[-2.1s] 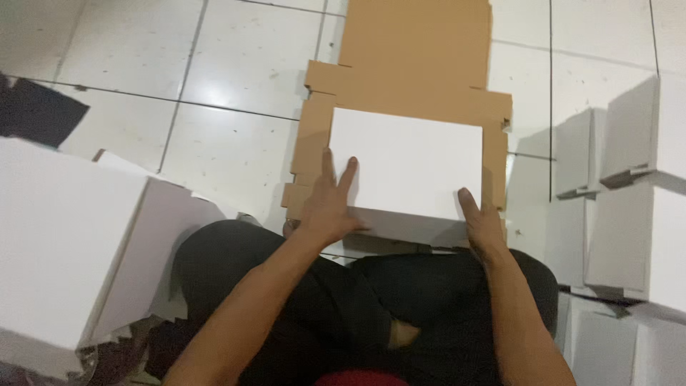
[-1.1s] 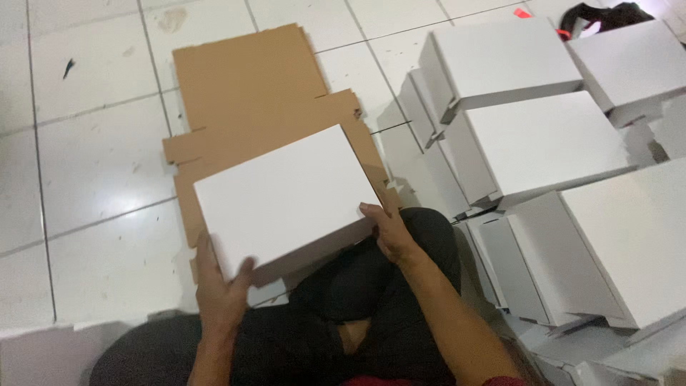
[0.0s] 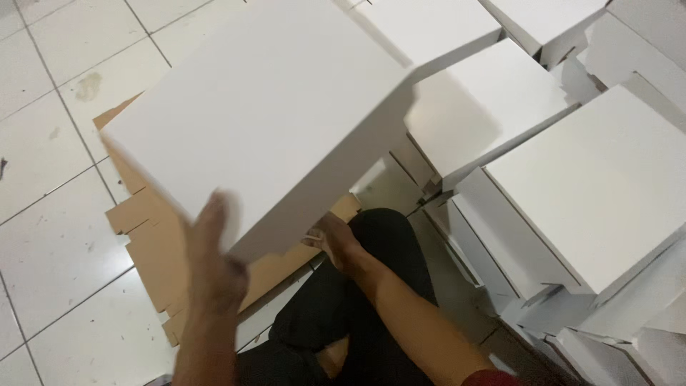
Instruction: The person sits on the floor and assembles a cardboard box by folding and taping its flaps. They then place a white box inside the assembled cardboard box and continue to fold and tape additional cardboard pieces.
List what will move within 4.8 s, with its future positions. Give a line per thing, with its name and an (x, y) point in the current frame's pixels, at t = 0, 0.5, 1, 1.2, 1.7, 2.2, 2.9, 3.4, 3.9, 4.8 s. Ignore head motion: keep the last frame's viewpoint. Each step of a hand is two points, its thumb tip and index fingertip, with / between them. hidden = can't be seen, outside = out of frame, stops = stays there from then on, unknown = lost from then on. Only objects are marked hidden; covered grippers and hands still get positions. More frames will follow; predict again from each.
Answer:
white folded box: (257, 127) (497, 69) (489, 71) (471, 76) (471, 76) (505, 72) (486, 97) stops
brown cardboard box blank with white underside: (166, 247) (166, 247) (166, 247) (166, 247) (166, 247) (166, 247) (166, 247) (166, 247) (166, 247) (148, 228)
left hand: (238, 244)/(203, 198) (475, 121)/(414, 116) (464, 136)/(426, 117) (373, 172)/(351, 154) (318, 136)/(311, 128) (458, 42)/(411, 18) (416, 25)/(398, 24) (385, 77)/(390, 88) (321, 146)/(311, 140) (233, 324)/(213, 283)
right hand: (308, 230)/(306, 215) (303, 215)/(300, 220) (300, 220)/(298, 224) (303, 223)/(299, 225) (518, 160)/(522, 134) (619, 240)/outside (599, 257)/(646, 230) (605, 256)/(649, 228) unknown

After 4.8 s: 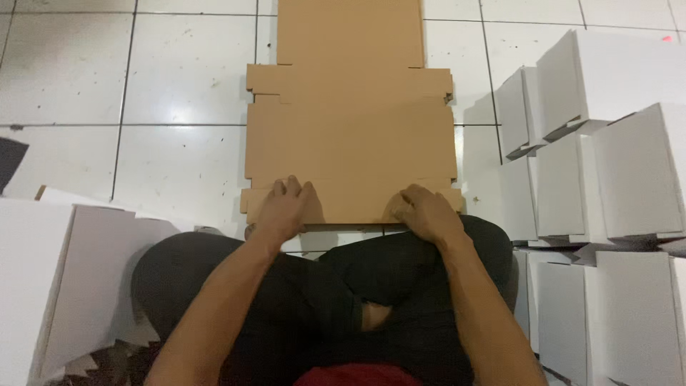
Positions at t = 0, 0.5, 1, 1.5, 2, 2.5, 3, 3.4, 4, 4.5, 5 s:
left hand: (302, 229)/(307, 185) (292, 184)/(295, 183) (297, 150)/(296, 140) (305, 183)/(304, 185) (305, 195)/(303, 195) (304, 183)/(302, 188) (324, 166)/(324, 131) (345, 165)/(333, 139) (318, 154)/(310, 134) (288, 167)/(279, 151) (306, 205)/(298, 195)
right hand: (396, 212)/(405, 193) (398, 185)/(395, 185) (393, 143)/(399, 140) (402, 183)/(398, 181) (401, 195)/(400, 195) (401, 191)/(405, 181) (401, 158)/(416, 127) (393, 159)/(402, 133) (373, 156)/(390, 138) (436, 146)/(455, 144) (433, 179)/(458, 184)

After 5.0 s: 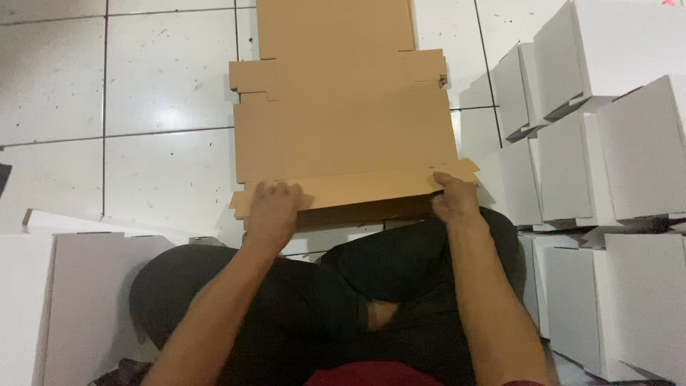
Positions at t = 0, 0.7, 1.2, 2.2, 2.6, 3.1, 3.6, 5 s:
left hand: (302, 206)/(293, 195) (265, 203)/(246, 199) (270, 199)/(252, 191) (329, 227)/(291, 189) (336, 231)/(296, 188) (318, 226)/(300, 194) (331, 233)/(311, 192) (251, 187)/(252, 169)
right hand: (432, 169)/(458, 172) (410, 190)/(412, 174) (408, 190)/(417, 178) (373, 215)/(397, 182) (360, 227)/(392, 193) (374, 214)/(392, 191) (367, 219)/(384, 191) (425, 180)/(448, 163)

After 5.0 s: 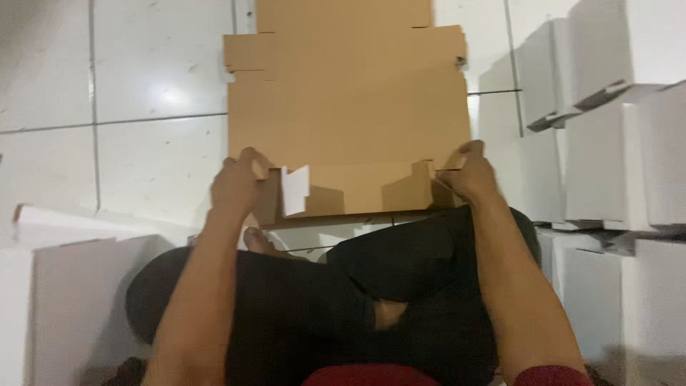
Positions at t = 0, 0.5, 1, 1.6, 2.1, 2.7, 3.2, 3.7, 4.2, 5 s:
left hand: (252, 182)/(253, 161) (251, 164)/(253, 162) (258, 163)/(250, 151) (252, 169)/(243, 156) (255, 167)/(236, 151) (270, 164)/(243, 153) (268, 160)/(252, 174) (368, 226)/(370, 200) (339, 211)/(346, 182) (393, 175)/(433, 145)
right hand: (439, 173)/(464, 155) (451, 169)/(461, 156) (449, 152)/(458, 152) (449, 151)/(461, 153) (446, 151)/(465, 145) (438, 156)/(462, 142) (464, 132)/(475, 137) (456, 145)/(475, 139) (445, 162)/(431, 161) (472, 152)/(470, 152)

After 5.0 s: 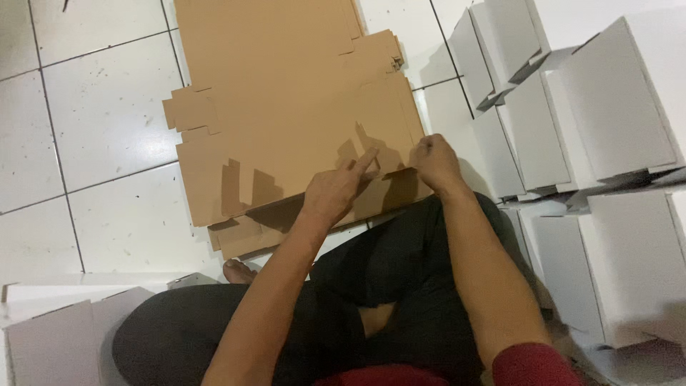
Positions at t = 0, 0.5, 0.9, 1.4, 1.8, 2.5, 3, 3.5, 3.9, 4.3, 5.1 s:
left hand: (345, 184)/(375, 148) (346, 184)/(374, 147) (346, 187)/(374, 148) (349, 190)/(373, 149) (348, 187)/(373, 149) (349, 183)/(375, 148) (349, 184)/(374, 148) (348, 183)/(373, 144) (348, 184)/(371, 146) (352, 190)/(362, 174) (325, 204)/(317, 182)
right hand: (421, 145)/(421, 145) (409, 159)/(415, 154) (404, 160)/(421, 150) (405, 151)/(413, 149) (408, 141)/(418, 140) (402, 168)/(398, 165) (398, 167)/(390, 164) (386, 168)/(379, 167) (382, 166)/(375, 165) (390, 166)/(384, 163) (407, 148)/(406, 157)

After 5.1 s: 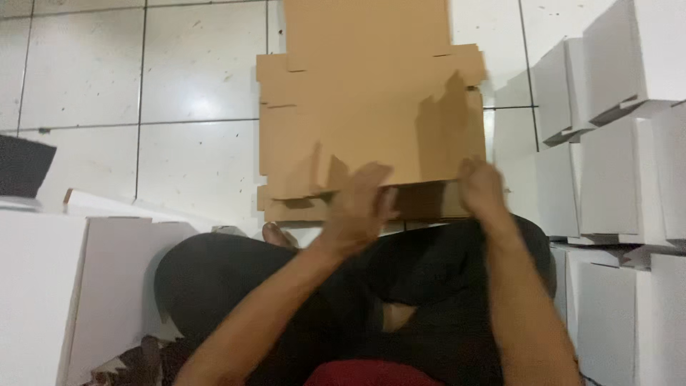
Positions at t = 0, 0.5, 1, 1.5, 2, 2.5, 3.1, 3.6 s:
left hand: (388, 189)/(388, 167) (319, 182)/(287, 166) (301, 180)/(291, 158) (312, 187)/(313, 188) (317, 186)/(316, 189) (320, 184)/(321, 189) (320, 182)/(325, 181) (322, 180)/(327, 165)
right hand: (469, 161)/(464, 170) (448, 153)/(458, 130) (329, 189)/(318, 160) (330, 180)/(329, 170) (327, 180)/(325, 171) (325, 176)/(323, 154) (336, 178)/(332, 154) (325, 184)/(336, 178)

